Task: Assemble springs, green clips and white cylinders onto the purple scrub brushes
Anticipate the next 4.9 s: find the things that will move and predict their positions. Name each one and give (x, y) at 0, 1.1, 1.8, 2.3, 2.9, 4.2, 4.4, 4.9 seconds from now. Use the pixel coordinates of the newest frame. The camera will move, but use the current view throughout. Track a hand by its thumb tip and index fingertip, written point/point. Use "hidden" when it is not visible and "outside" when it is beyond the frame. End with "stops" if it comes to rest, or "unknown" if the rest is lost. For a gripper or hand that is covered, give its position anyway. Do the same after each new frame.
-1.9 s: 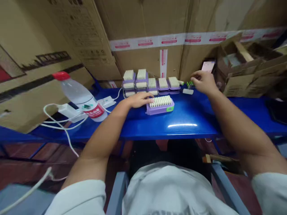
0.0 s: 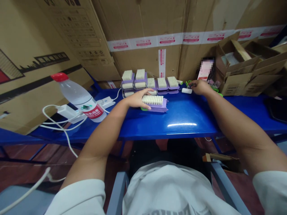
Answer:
green clip with metal spring: hidden hidden (196, 72) (194, 75) (193, 75) (184, 86) (183, 88) (182, 93)
left hand: (150, 110)/(153, 91) (150, 105)/(154, 95) (151, 107)/(154, 96) (151, 106)/(154, 96) (151, 106)/(154, 96) (145, 111)/(152, 95) (146, 111)/(151, 100) (150, 108)/(152, 101)

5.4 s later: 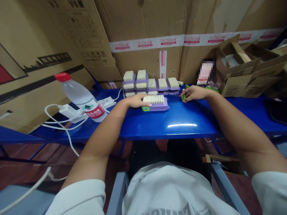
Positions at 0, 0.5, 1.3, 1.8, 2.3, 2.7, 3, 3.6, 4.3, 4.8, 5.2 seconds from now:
left hand: (151, 106)/(154, 98) (151, 105)/(152, 97) (150, 105)/(151, 97) (150, 105)/(152, 98) (150, 106)/(152, 97) (146, 111)/(152, 98) (146, 112)/(151, 100) (147, 111)/(151, 100) stops

